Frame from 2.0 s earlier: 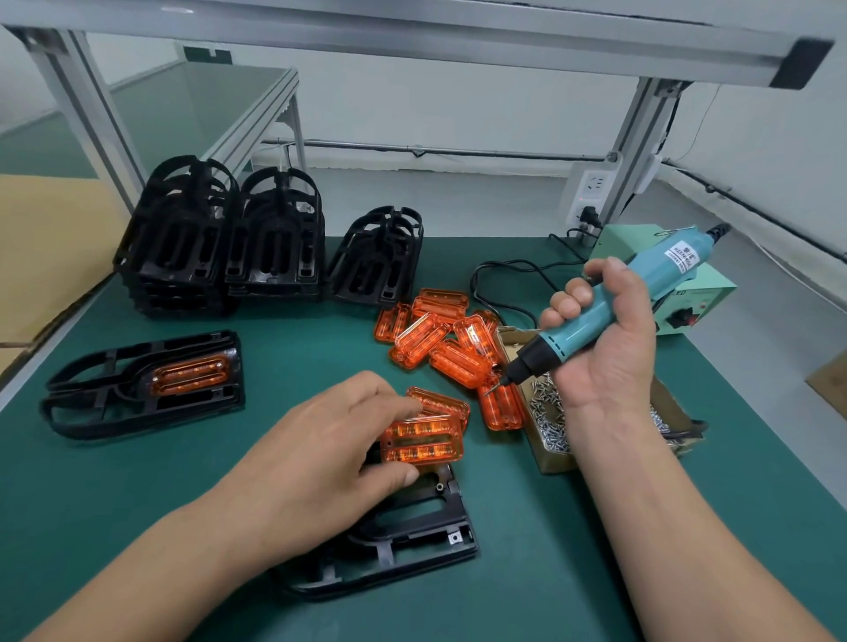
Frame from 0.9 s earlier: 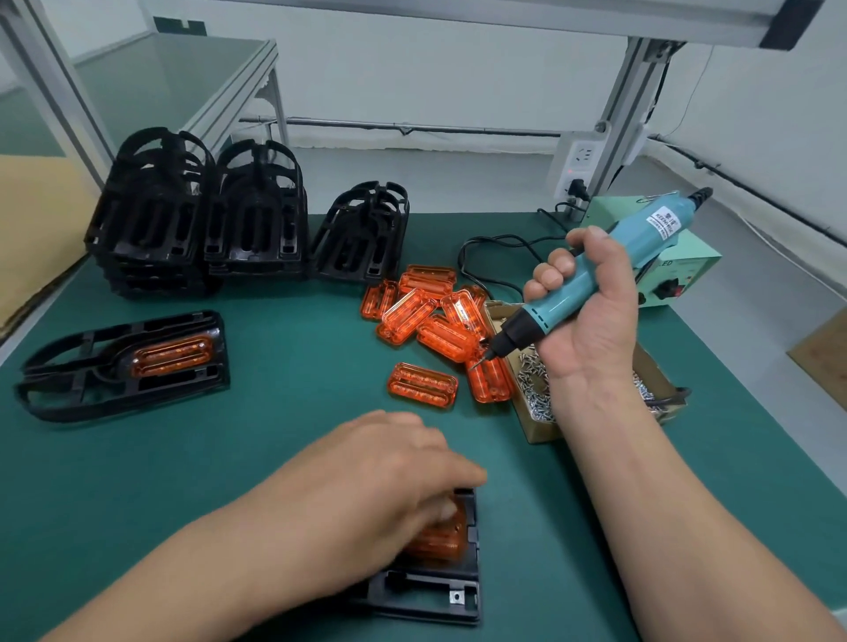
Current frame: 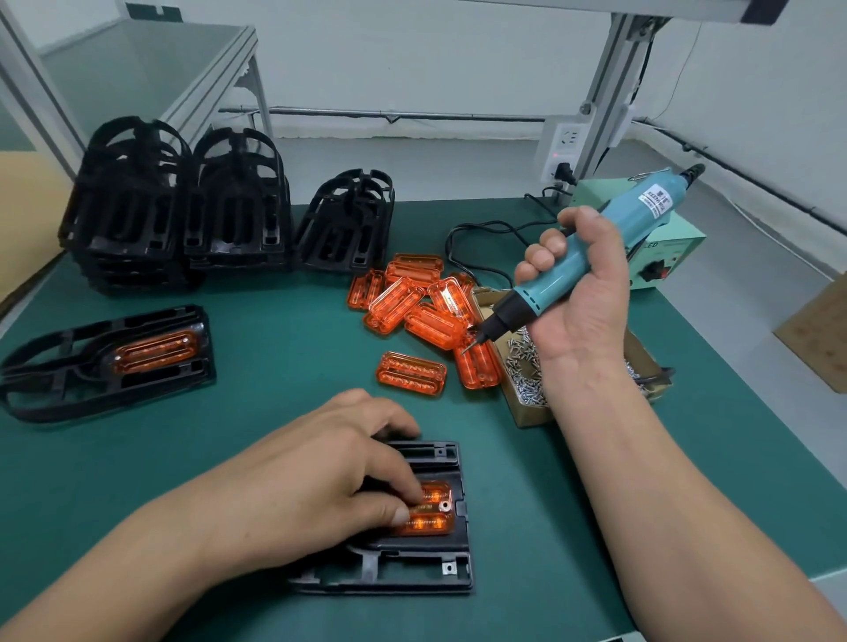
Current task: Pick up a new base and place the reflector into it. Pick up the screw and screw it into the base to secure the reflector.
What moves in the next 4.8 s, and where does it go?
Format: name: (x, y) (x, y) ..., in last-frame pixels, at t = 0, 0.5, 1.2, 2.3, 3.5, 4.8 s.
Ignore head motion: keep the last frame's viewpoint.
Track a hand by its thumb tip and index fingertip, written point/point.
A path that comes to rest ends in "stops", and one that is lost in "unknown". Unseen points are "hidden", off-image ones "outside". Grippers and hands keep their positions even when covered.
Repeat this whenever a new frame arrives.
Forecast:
teal electric screwdriver: (588, 254) (681, 231) (730, 261) (625, 253) (570, 259) (570, 256)
black plastic base: (375, 522) (403, 484) stops
orange reflector: (417, 510) (437, 464) stops
small silver screw: hidden hidden hidden (372, 322) (413, 361) (419, 363)
left hand: (420, 519)/(435, 491) (455, 439)/(456, 422) (543, 376)/(543, 378) (373, 326)/(381, 321) (414, 369)/(418, 365) (421, 378)/(423, 362)
right hand: (567, 215)/(560, 223) (669, 182)/(663, 196) (728, 215)/(725, 230) (606, 209)/(605, 219) (562, 208)/(558, 217) (554, 209)/(551, 220)

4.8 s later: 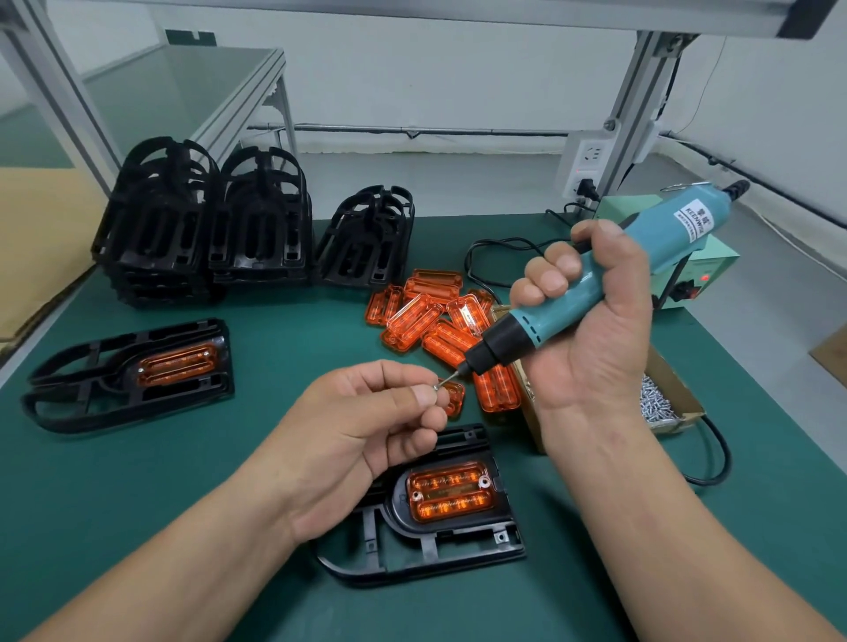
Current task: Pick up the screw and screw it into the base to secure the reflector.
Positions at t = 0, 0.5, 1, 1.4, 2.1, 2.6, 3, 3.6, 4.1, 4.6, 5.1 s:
teal electric screwdriver: (598, 278) (578, 294) (636, 283) (617, 314) (589, 296) (511, 302) (471, 311) (527, 304) (596, 295) (569, 276) (576, 284)
small silver screw: (438, 385) (434, 381) (476, 397) (492, 457) (486, 482) stops
small silver screw: hidden hidden hidden hidden hidden hidden hidden hidden (370, 363) (385, 380) (416, 375)
left hand: (440, 402)/(442, 384) (426, 386)/(440, 371) (428, 406)/(428, 392) (465, 466)/(427, 413) (463, 462)/(423, 430) (459, 464)/(424, 428) (460, 469)/(441, 448) (460, 466)/(423, 429) (372, 374)/(397, 350) (384, 356)/(407, 354) (405, 373)/(414, 370)
right hand: (581, 228)/(578, 241) (579, 236)/(568, 253) (616, 231)/(612, 249) (583, 279)/(579, 291) (516, 312)/(521, 325) (431, 354)/(448, 363) (410, 374)/(438, 394) (447, 359)/(450, 358) (573, 250)/(563, 265) (557, 221)/(551, 238) (563, 231)/(558, 247)

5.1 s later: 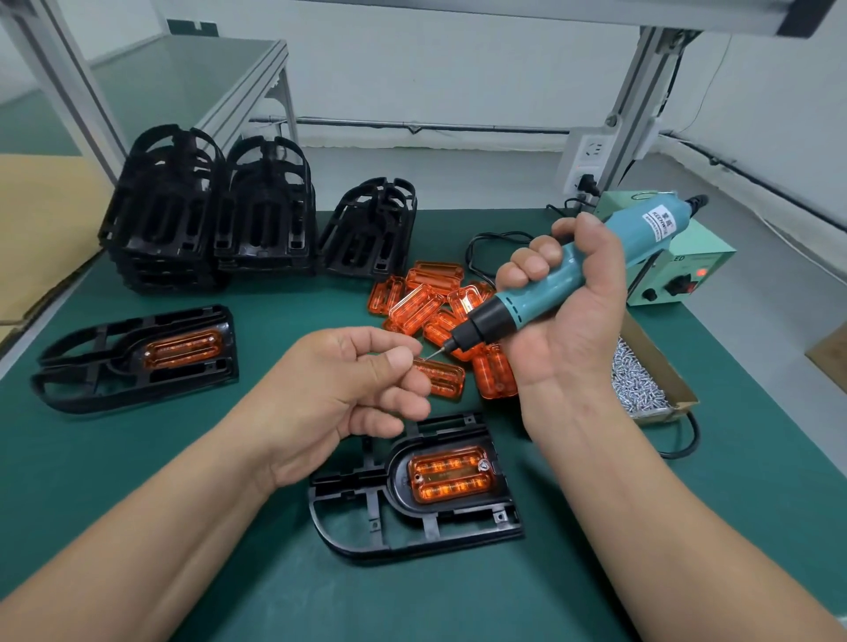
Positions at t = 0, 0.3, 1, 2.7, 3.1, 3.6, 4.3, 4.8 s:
teal electric screwdriver: (576, 273) (577, 272) (581, 270) (552, 292) (523, 293) (459, 300) (465, 337) (528, 271)
small silver screw: (418, 360) (423, 363) (426, 370) (424, 422) (421, 468) hidden hidden (420, 472)
left hand: (408, 357)/(416, 355) (416, 367)/(428, 364) (421, 377)/(434, 365) (392, 379)/(393, 383) (399, 459)/(408, 428) (409, 464)/(399, 441) (403, 463)/(411, 450) (415, 435)/(408, 423)
right hand: (563, 221)/(559, 236) (563, 220)/(559, 234) (567, 219)/(562, 235) (538, 240)/(524, 262) (479, 271)/(475, 294) (375, 353)/(391, 360) (372, 385)/(360, 378) (471, 274)/(438, 277)

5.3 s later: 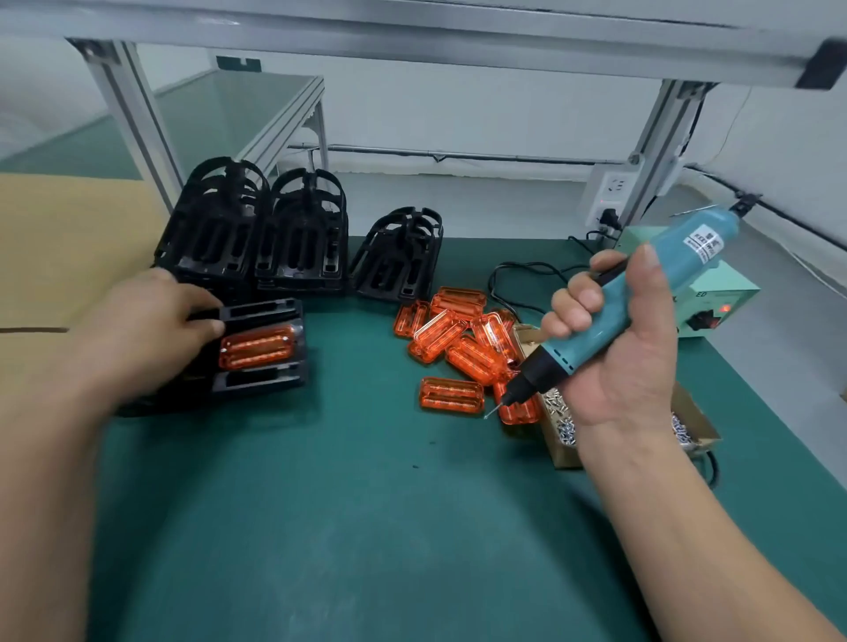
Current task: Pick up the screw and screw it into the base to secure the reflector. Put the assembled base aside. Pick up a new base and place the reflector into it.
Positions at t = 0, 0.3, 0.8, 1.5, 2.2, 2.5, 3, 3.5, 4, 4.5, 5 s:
teal electric screwdriver: (625, 298) (614, 303) (625, 303) (609, 309) (613, 310) (613, 308) (614, 308) (604, 310) (609, 309) (615, 308) (626, 307)
black plastic base: (218, 355) (177, 352) (167, 351) stops
orange reflector: (258, 348) (208, 345) stops
black plastic base: (397, 253) (397, 253) (397, 253) (391, 251) (376, 295) (300, 303) (328, 338) (344, 327) (398, 480) (427, 484) (443, 566)
black plastic base: hidden hidden hidden hidden (383, 330) (314, 387) (345, 383) stops
black plastic base: (303, 229) (303, 229) (303, 229) (303, 229) (298, 241) (209, 236) (242, 273) stops
left hand: (211, 328)/(212, 314) (163, 322)/(166, 311) (263, 279)/(262, 287) (422, 293)/(393, 290) (377, 352)/(354, 341) (364, 459)/(315, 447) (329, 389)/(333, 373) (348, 360)/(347, 335) (335, 434)/(387, 444) (478, 551)/(384, 445) (393, 563)/(434, 444)
right hand: (629, 253)/(594, 266) (617, 257)/(584, 270) (631, 253)/(597, 267) (617, 260)/(585, 275) (618, 257)/(590, 274) (615, 259)/(588, 273) (608, 260)/(583, 276) (598, 265)/(574, 279) (605, 261)/(579, 277) (608, 259)/(582, 275) (623, 258)/(596, 273)

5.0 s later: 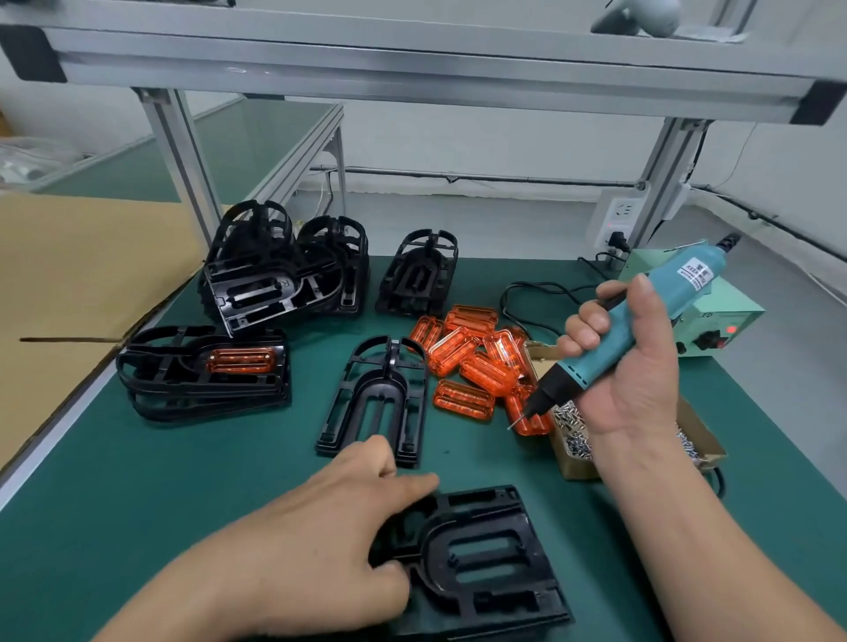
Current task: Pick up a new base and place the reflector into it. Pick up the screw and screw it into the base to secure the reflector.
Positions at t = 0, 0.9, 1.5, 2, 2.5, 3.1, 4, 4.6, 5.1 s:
teal electric screwdriver: (630, 326) (642, 324) (659, 322) (660, 323) (657, 324) (657, 324) (655, 323) stops
black plastic base: (457, 567) (451, 572) (451, 572) (451, 572) (463, 574) (466, 581) (459, 584) (443, 528) (438, 526)
black plastic base: (376, 400) (365, 355) (377, 361) stops
orange reflector: (464, 400) (472, 402) (480, 438) (484, 499) (481, 520) (521, 541) (503, 566) (485, 521) (473, 515)
left hand: (410, 561)/(448, 452) (472, 407)/(473, 374) (480, 464)/(463, 417) (480, 515)/(483, 468) (537, 581)/(488, 514) (538, 560)/(511, 544) (528, 580)/(508, 541) (497, 532)/(503, 507) (434, 422)/(459, 402)
right hand: (627, 280)/(602, 294) (639, 279)/(614, 292) (660, 276)/(633, 290) (662, 276)/(638, 291) (659, 277)/(636, 291) (656, 278)/(633, 292) (651, 279)/(630, 292) (650, 281)/(629, 294) (644, 281)/(620, 294)

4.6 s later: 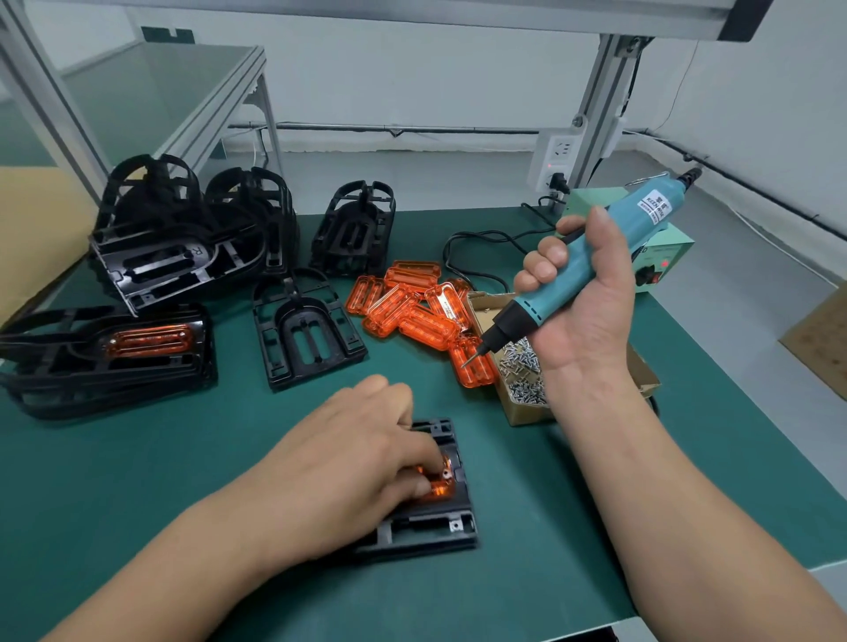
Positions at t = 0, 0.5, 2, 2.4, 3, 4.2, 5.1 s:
teal electric screwdriver: (589, 261) (583, 260) (567, 273) (552, 277) (544, 282) (503, 275) (496, 302)
orange reflector: (426, 479) (408, 473) stops
small silver screw: hidden hidden (423, 392) (424, 395) (430, 406) (441, 456) (446, 454)
left hand: (442, 487)/(448, 461) (370, 385)/(394, 361) (426, 402)/(426, 381) (420, 404)/(422, 386) (404, 393)/(420, 355) (428, 466)/(415, 412) (427, 465)/(416, 413)
right hand: (583, 215)/(562, 231) (576, 216)/(553, 232) (568, 219)/(546, 236) (552, 221)/(529, 238) (543, 223)/(523, 246) (442, 296)/(434, 312) (426, 348)/(406, 346)

